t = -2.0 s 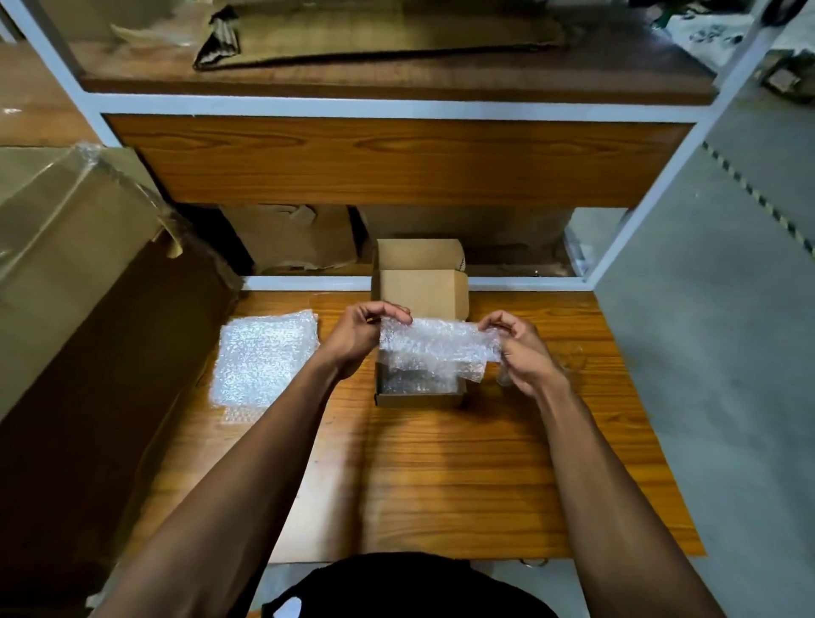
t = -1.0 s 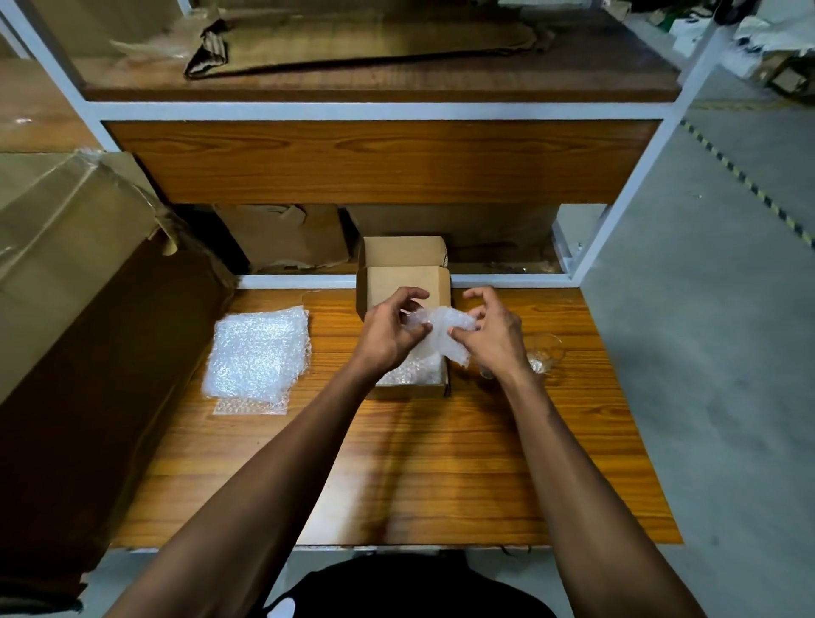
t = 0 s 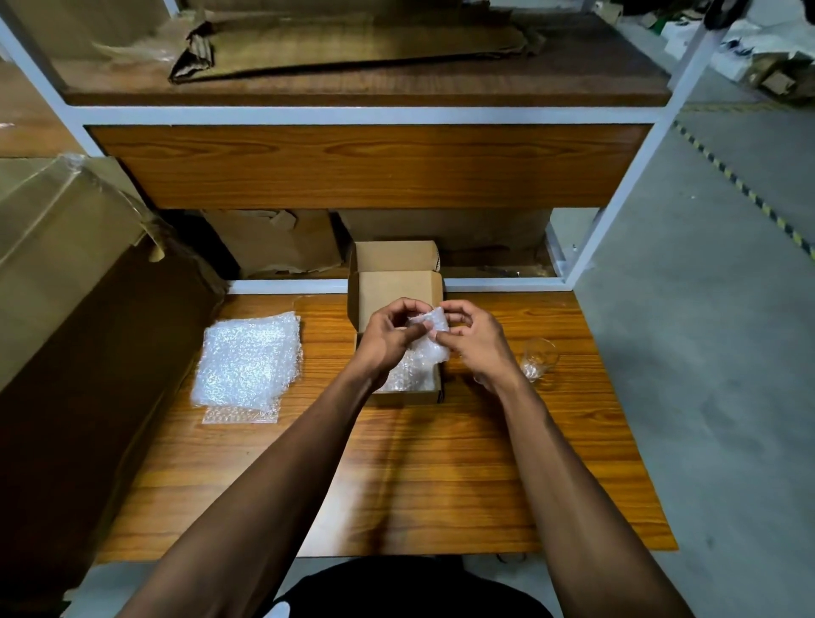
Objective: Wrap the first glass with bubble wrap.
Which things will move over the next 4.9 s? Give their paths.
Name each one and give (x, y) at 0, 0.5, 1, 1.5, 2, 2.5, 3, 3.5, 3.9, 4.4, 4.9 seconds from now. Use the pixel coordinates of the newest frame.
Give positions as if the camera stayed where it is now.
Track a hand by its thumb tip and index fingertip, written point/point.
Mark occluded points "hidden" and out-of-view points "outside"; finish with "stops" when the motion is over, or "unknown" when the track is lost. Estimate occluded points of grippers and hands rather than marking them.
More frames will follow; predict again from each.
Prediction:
small clear glass: (480, 380) (480, 380) (480, 380) (490, 366) (488, 363) (487, 364) (486, 363) (487, 362) (488, 362) (490, 363) (483, 377)
bubble wrap sheet: (430, 334) (445, 321) (466, 323) (489, 351) (493, 352) (494, 355) (494, 353) (496, 353) (495, 353) (495, 357) (483, 373)
left hand: (431, 326)/(430, 312) (439, 315)/(443, 298) (461, 337)/(468, 310) (481, 353)/(494, 339) (489, 368)/(489, 353) (495, 371)/(487, 359) (508, 368)/(494, 367) (506, 371)/(503, 353) (499, 369)/(495, 361) (492, 371)/(489, 365) (490, 390)/(485, 356)
right hand: (432, 336)/(440, 305) (452, 323)/(447, 302) (482, 321)/(477, 303) (482, 376)/(496, 322) (484, 372)/(494, 343) (484, 377)/(495, 347) (494, 381)/(496, 348) (487, 379)/(497, 349) (485, 377)/(497, 351) (484, 377)/(496, 353) (482, 396)/(489, 361)

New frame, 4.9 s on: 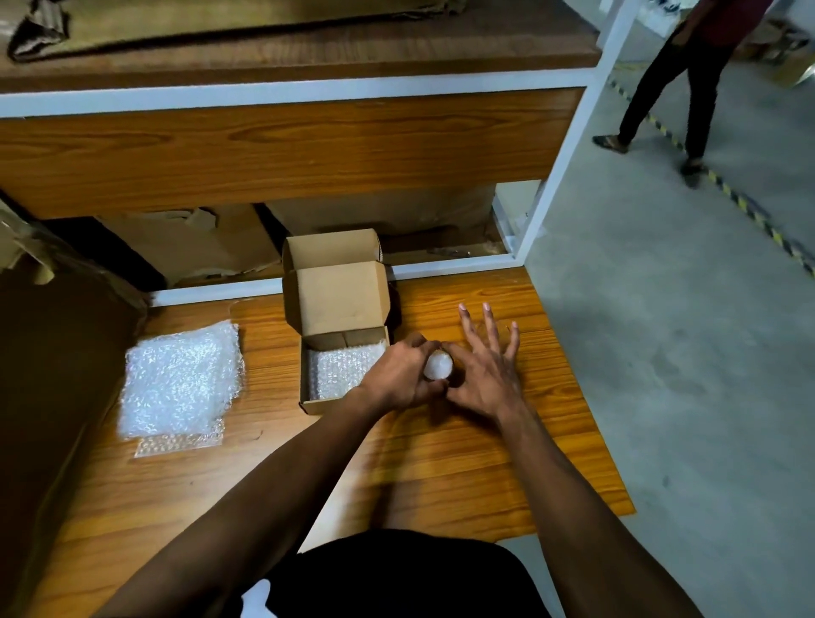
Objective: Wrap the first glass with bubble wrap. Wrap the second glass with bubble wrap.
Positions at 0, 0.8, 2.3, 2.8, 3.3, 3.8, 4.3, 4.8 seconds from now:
small clear glass: (439, 367) (340, 422) hidden hidden (315, 425) stops
bubble wrap sheet: (438, 364) (340, 418) hidden hidden (312, 420) stops
bubble wrap sheet: hidden (173, 389) (168, 369) (164, 369) (176, 367) (225, 337) (290, 345) (325, 337)
left hand: (445, 382)/(438, 346) (353, 435)/(332, 397) (177, 371)/(149, 352) (187, 372)/(170, 353) (174, 349)/(163, 342) (222, 330)/(216, 321) (261, 342)/(274, 339) (309, 315)/(314, 310)
right hand: (438, 389)/(443, 351) (359, 452)/(356, 413) (203, 372)/(224, 333) (214, 356)/(211, 337) (218, 326)/(214, 327) (269, 334)/(270, 313) (344, 327)/(331, 322) (358, 328)/(351, 317)

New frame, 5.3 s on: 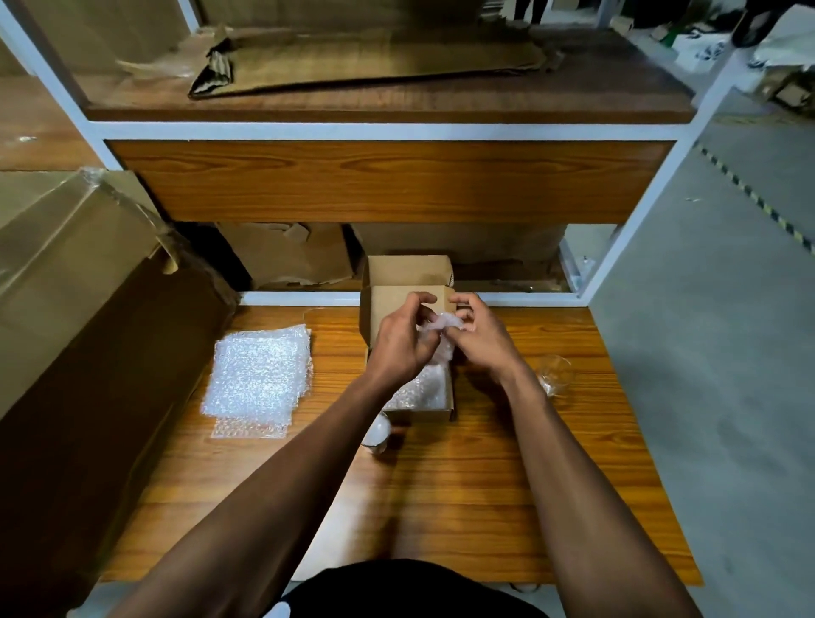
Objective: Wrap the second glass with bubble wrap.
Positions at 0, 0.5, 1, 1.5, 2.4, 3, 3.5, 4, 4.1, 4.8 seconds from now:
small clear glass: (553, 376) (553, 376) (553, 376) (553, 376) (553, 376) (537, 376) (513, 381) (511, 384) (513, 387) (525, 372)
bubble wrap sheet: (442, 335) (464, 327) (479, 319) (489, 315) (522, 325) (540, 354) (518, 375) hidden hidden hidden
left hand: (439, 329)/(434, 299) (455, 317)/(447, 294) (470, 318)/(466, 304) (494, 331)/(487, 306) (515, 332)/(521, 318) (527, 359)/(536, 346) (513, 390)/(521, 376) (514, 392)/(519, 383) (514, 394)/(524, 383) (534, 388)/(541, 370)
right hand: (444, 328)/(449, 298) (476, 327)/(474, 299) (484, 321)/(493, 306) (502, 309)/(497, 298) (544, 326)/(554, 292) (529, 383)/(561, 339) (508, 396)/(534, 339) (516, 395)/(521, 341) (518, 396)/(518, 348) (533, 386)/(535, 344)

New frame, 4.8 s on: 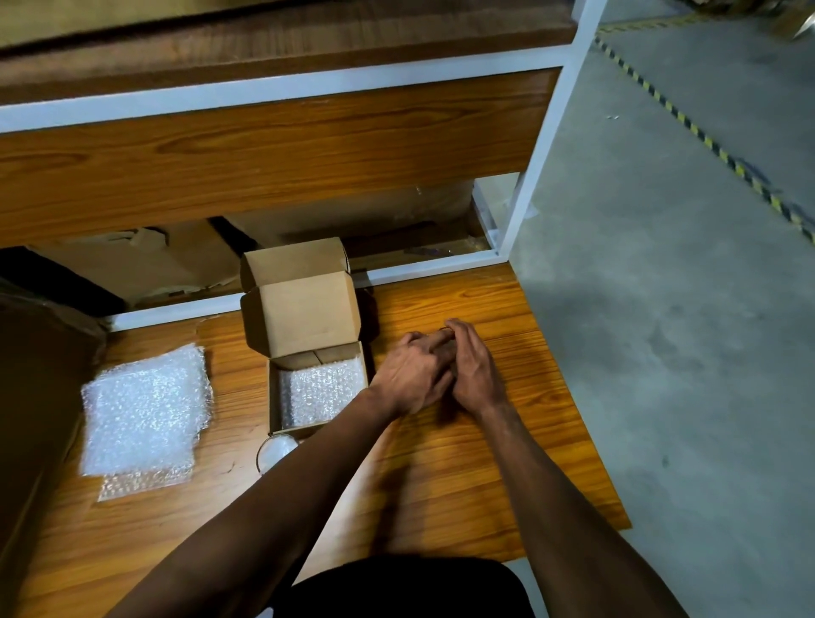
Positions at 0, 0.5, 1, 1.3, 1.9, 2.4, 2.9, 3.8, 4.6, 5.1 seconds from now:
bubble wrap sheet: hidden hidden hidden hidden (460, 355) (461, 354) (458, 354) hidden (438, 362) (438, 362)
left hand: (451, 372)/(458, 348) (459, 371)/(462, 357) (454, 382)/(455, 360) (463, 369)/(455, 367) (466, 365)/(457, 359) (467, 355)/(463, 359) (475, 360)/(449, 371) (339, 335)/(336, 344) (158, 399)/(151, 366) (164, 377)/(160, 372)
right hand: (454, 366)/(450, 320) (454, 372)/(460, 310) (456, 367)/(462, 307) (449, 372)/(462, 309) (454, 358)/(463, 308) (449, 360)/(461, 309) (449, 355)/(456, 316) (394, 336)/(402, 323) (201, 396)/(186, 376) (187, 394)/(176, 357)

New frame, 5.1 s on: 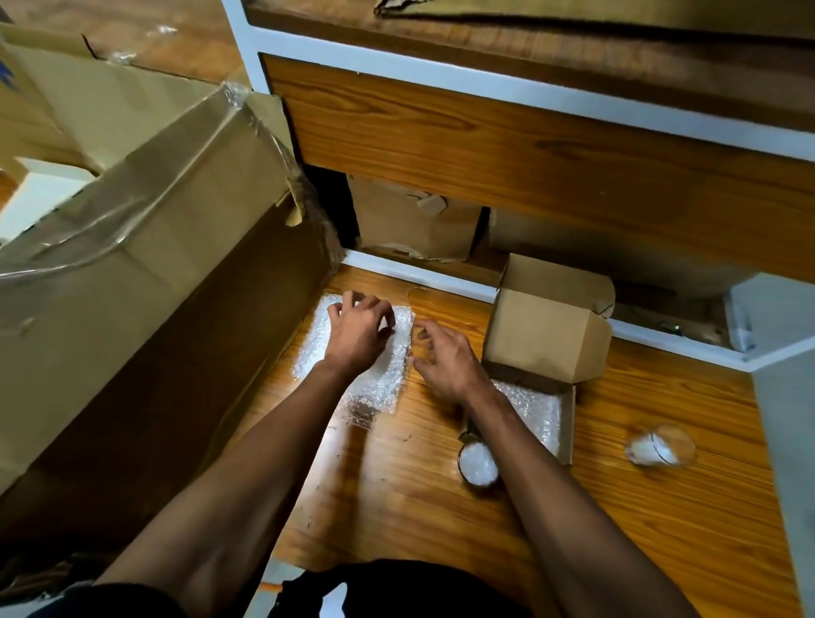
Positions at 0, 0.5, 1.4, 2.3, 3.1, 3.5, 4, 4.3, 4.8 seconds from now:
bubble wrap sheet: (363, 352) (457, 342) (590, 378) (656, 437) (704, 429) (707, 416) (690, 404) (698, 396) (713, 405)
left hand: (388, 331)/(389, 325) (455, 311)/(438, 286) (560, 359)/(551, 341) (626, 394)/(628, 382) (696, 410)/(697, 373) (710, 420)/(704, 378) (682, 398)/(689, 373) (673, 393)/(694, 376) (701, 420)/(705, 385)
right hand: (411, 360)/(413, 321) (468, 323)/(476, 310) (603, 385)/(618, 355) (676, 425)/(691, 412) (710, 400)/(700, 380) (707, 406)/(714, 385) (705, 403)/(689, 385) (693, 424)/(694, 386) (699, 413)/(715, 399)

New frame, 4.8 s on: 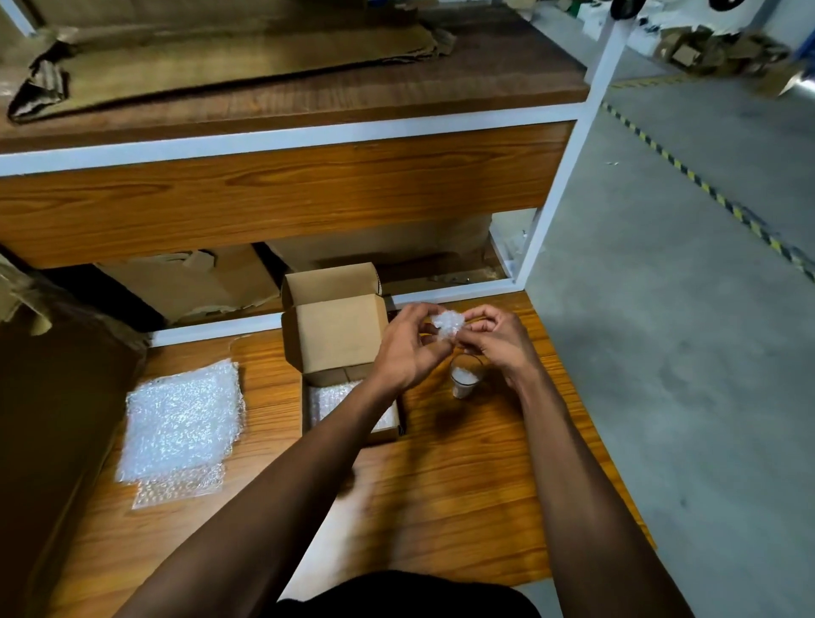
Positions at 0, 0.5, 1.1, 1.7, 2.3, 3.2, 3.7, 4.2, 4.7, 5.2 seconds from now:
small clear glass: (465, 377) (469, 375) (469, 374) (466, 373) (466, 372) (468, 371) (469, 372) (454, 393) (433, 429) (425, 437)
bubble wrap sheet: (447, 325) (463, 355) (471, 374) (470, 369) (468, 366) (474, 368) (470, 368) (454, 388) (434, 422) (426, 430)
left hand: (450, 340)/(444, 313) (460, 360)/(460, 344) (466, 369)/(465, 359) (472, 384)/(464, 379) (475, 393)/(474, 367) (480, 386)/(475, 372) (474, 392)/(469, 379) (381, 397)/(375, 379) (347, 471)/(319, 431) (334, 483)/(312, 440)
right hand: (452, 336)/(459, 320) (457, 390)/(486, 326) (460, 386)/(467, 345) (471, 380)/(470, 345) (464, 385)/(469, 347) (470, 383)/(470, 348) (464, 392)/(468, 351) (434, 410)/(455, 373) (411, 444)/(436, 407) (406, 453)/(431, 415)

